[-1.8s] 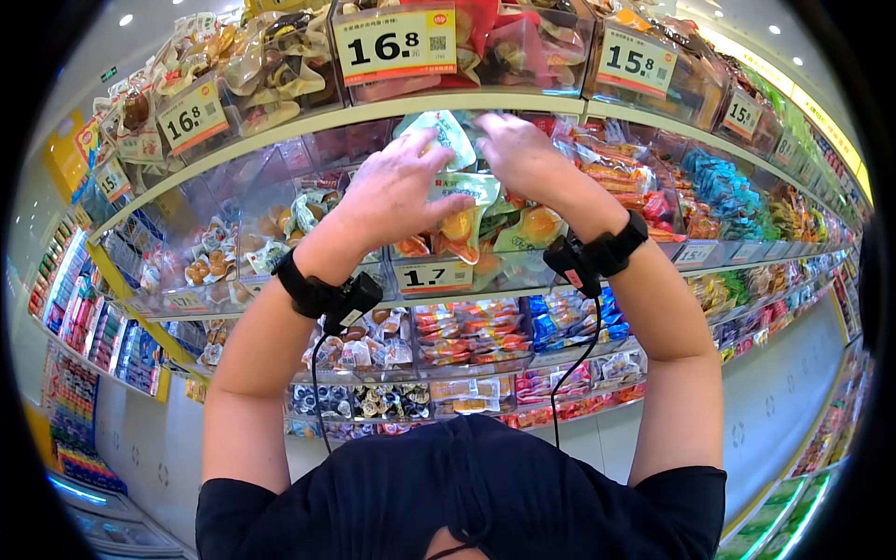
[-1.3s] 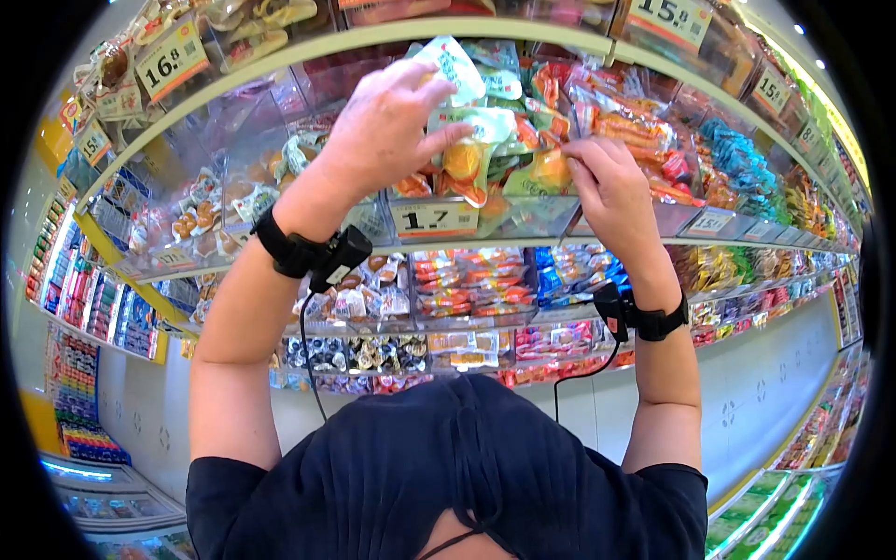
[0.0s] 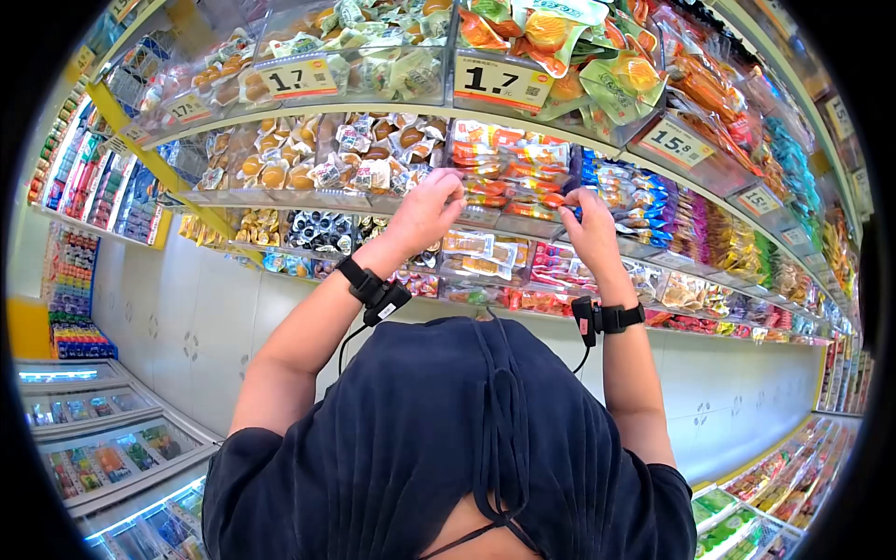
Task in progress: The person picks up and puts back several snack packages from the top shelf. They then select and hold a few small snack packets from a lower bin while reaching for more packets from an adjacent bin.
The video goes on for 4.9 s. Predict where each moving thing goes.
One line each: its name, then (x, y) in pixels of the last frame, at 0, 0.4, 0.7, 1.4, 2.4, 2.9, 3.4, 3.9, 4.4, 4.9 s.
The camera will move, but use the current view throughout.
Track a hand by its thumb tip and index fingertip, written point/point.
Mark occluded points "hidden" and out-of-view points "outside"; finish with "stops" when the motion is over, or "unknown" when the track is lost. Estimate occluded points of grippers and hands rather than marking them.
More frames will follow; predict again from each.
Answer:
bunch of orange and white snack packets: hidden hidden hidden hidden (445, 242) (414, 251) (400, 244) (405, 228) (423, 221) (406, 263)
left hand: (463, 204)/(456, 197) (404, 245)/(395, 241) (378, 271)/(373, 265) (399, 277)/(396, 268) (461, 252)/(463, 230) (416, 256)/(423, 242) (397, 252)/(400, 226) (402, 231)/(406, 210) (382, 211)/(421, 194) (397, 252)/(423, 239)
right hand: (564, 211)/(571, 202) (553, 167)/(557, 143) (531, 155)/(533, 129) (519, 124)/(516, 106) (469, 235)/(463, 224) (492, 161)/(478, 138) (493, 160)/(487, 151) (498, 159)/(499, 154) (439, 211)/(450, 215) (441, 255)/(447, 236)

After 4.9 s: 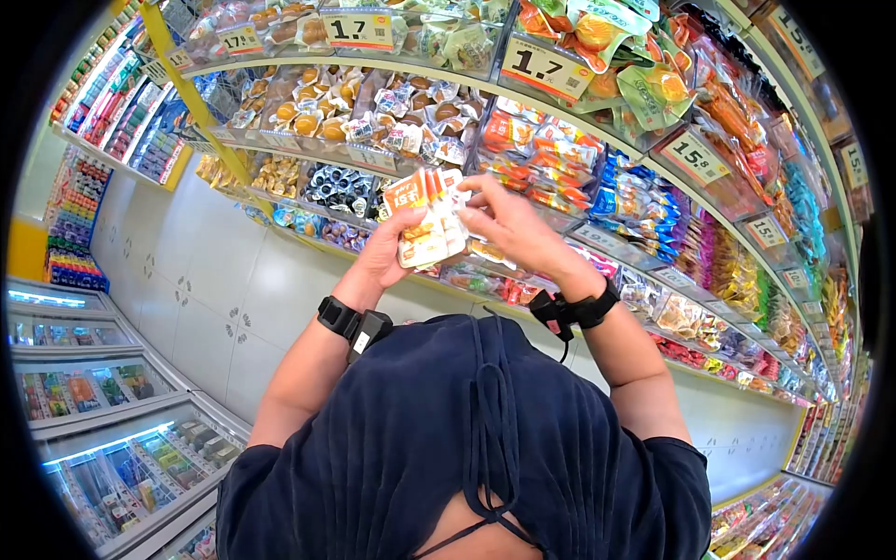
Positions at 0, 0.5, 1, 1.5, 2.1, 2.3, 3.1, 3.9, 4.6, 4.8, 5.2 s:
bunch of orange and white snack packets: (427, 217) (407, 219) (405, 216) (412, 214) (423, 213) (430, 215) (433, 211) (431, 206) (451, 201) (453, 202) (444, 205)
orange and white snack packet: hidden hidden hidden hidden hidden hidden (548, 145) (517, 182) (496, 208) (492, 207) (481, 209)
left hand: (420, 205)/(445, 200) (393, 209)/(424, 199) (390, 207)/(421, 197) (398, 203)/(429, 193) (410, 202)/(439, 196) (418, 203)/(448, 197) (423, 201)/(452, 198) (426, 198)/(446, 190) (422, 201)/(438, 187) (413, 187)/(442, 179) (425, 202)/(441, 183)
right hand: (464, 213)/(471, 199) (563, 164)/(567, 125) (557, 165)/(567, 124) (560, 168)/(566, 129) (562, 172)/(559, 136) (563, 175)/(557, 138) (553, 168)/(554, 128) (499, 185)/(497, 155) (481, 195)/(474, 173) (478, 194)/(474, 172) (466, 200)/(465, 175)

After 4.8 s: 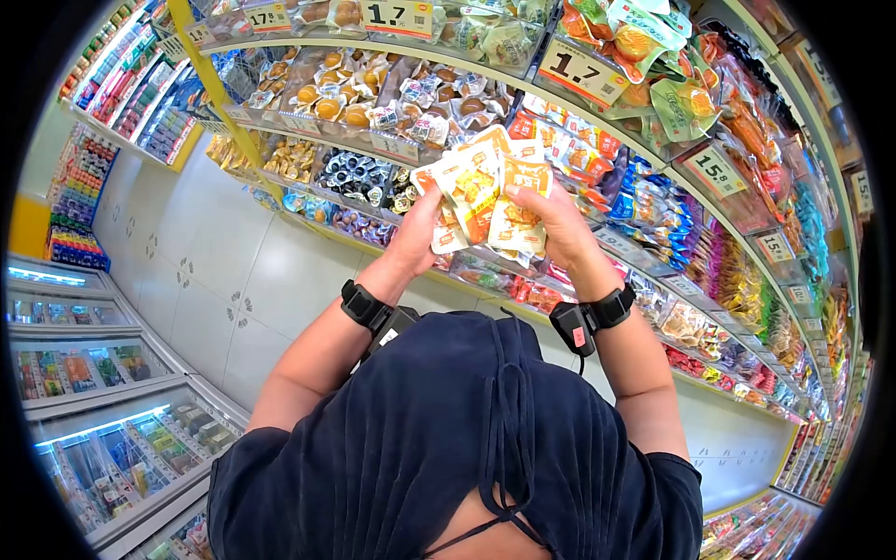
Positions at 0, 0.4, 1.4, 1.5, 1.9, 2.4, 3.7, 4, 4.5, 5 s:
bunch of orange and white snack packets: (483, 196) (475, 199) (444, 190) (441, 190) (437, 196) (438, 213) (429, 212) (439, 202) (448, 214) (435, 205)
orange and white snack packet: (522, 204) (512, 205) (473, 198) (474, 195) (486, 202) (510, 217) (528, 133) hidden hidden hidden
orange and white snack packet: hidden hidden hidden hidden hidden hidden hidden hidden (493, 172) (588, 152)
left hand: (444, 179)/(471, 173) (458, 194)/(472, 176) (412, 181)/(437, 167) (412, 183)/(436, 169) (418, 189)/(446, 178) (412, 200)/(446, 190) (392, 206)/(422, 189) (411, 194)/(441, 179) (430, 194)/(456, 184) (406, 195)/(432, 180)
right hand: (511, 190)/(506, 168) (499, 195)/(497, 170) (455, 197)/(470, 159) (457, 193)/(476, 151) (471, 207)/(481, 180) (501, 226)/(498, 201) (535, 135)/(534, 122) (492, 169)/(508, 156) (511, 177)/(516, 178) (605, 170)/(616, 160)

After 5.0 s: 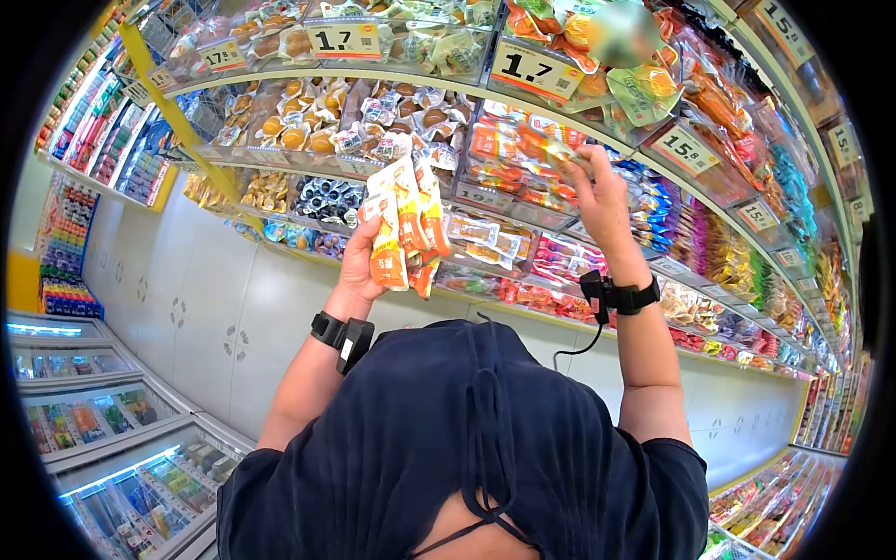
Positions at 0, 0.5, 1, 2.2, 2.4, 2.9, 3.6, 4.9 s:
bunch of orange and white snack packets: (405, 224) (407, 226) (413, 227) (399, 195) (396, 199) (389, 208) (424, 208) (416, 213)
orange and white snack packet: hidden hidden hidden (492, 183) (523, 148) (502, 146) hidden hidden
left hand: (374, 218)/(399, 199) (375, 221)/(398, 200) (381, 221)/(405, 200) (368, 197)/(396, 174) (364, 203)/(388, 177) (356, 213)/(379, 189) (404, 205)/(424, 188) (399, 208)/(418, 189)
right hand: (569, 166)/(580, 154) (567, 162)/(569, 152) (576, 165)/(576, 159) (523, 186)/(522, 172) (552, 154)/(549, 141) (519, 143)/(518, 134) (452, 194)/(459, 174) (560, 161)/(549, 141)

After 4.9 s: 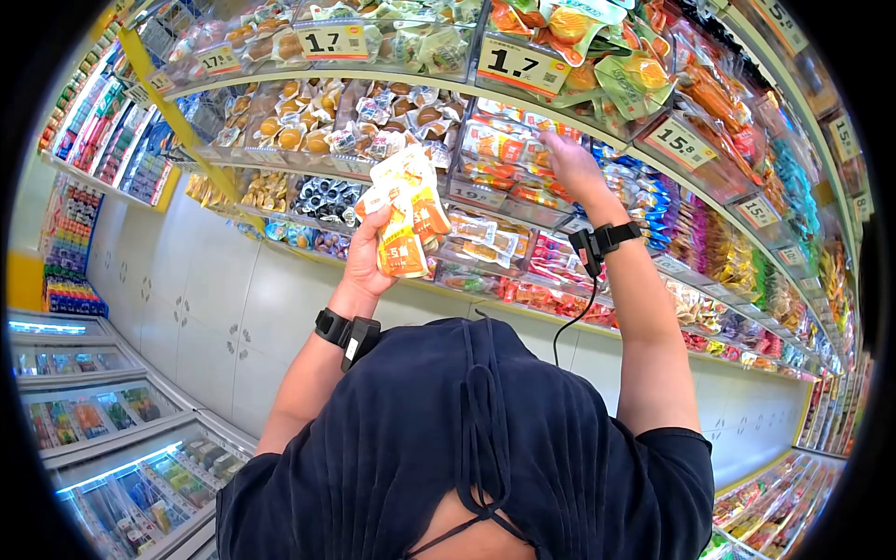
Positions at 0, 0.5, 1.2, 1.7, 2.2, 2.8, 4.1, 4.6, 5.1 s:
bunch of orange and white snack packets: (406, 211) (430, 216) (410, 225) (405, 224) (412, 208) (408, 211) (422, 214) (433, 207) (423, 212)
orange and white snack packet: hidden hidden hidden hidden hidden (488, 170) (543, 150) hidden hidden
left hand: (388, 206)/(408, 187) (418, 211)/(438, 196) (398, 217)/(417, 200) (394, 216)/(414, 199) (410, 198)/(426, 187) (390, 194)/(420, 186) (406, 198)/(433, 191) (428, 194)/(443, 184) (410, 204)/(418, 189)
right hand: (554, 158)/(543, 137) (446, 205)/(460, 196) (511, 141)/(507, 123) (498, 148)/(501, 133) (421, 238)/(452, 202) (501, 180)/(499, 157) (559, 160)/(556, 139) (440, 231)/(464, 203) (517, 146)/(518, 128)

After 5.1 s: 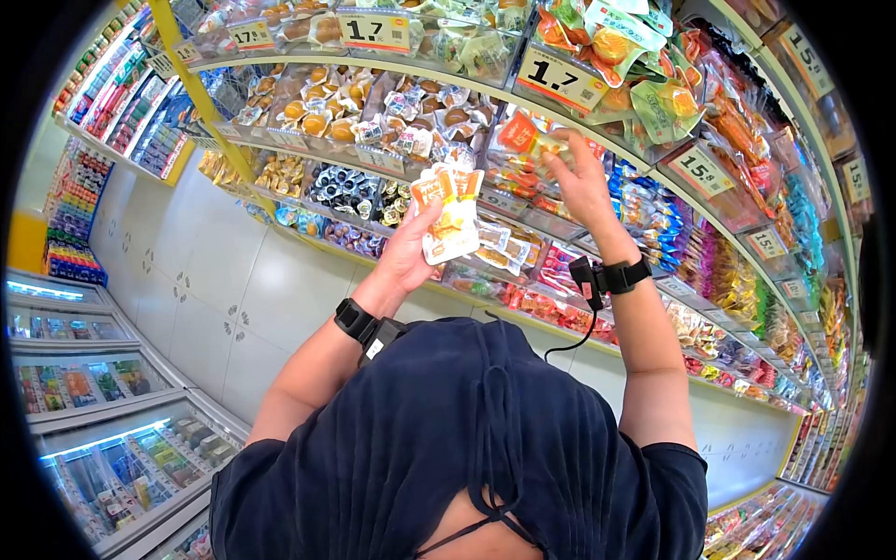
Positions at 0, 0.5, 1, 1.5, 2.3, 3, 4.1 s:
orange and white snack packet: hidden hidden hidden (494, 188) (530, 124) (526, 124) (534, 127)
left hand: (437, 203)/(445, 189) (423, 202)/(441, 191) (446, 203)/(445, 182) (449, 197)/(464, 186) (421, 210)/(437, 199) (425, 210)/(437, 197) (456, 205)/(465, 198)
right hand: (546, 156)/(549, 139) (537, 140)/(535, 126) (471, 210)/(490, 196) (503, 195)/(505, 178) (541, 135)/(540, 119) (537, 128)/(541, 113) (607, 175)/(607, 158)

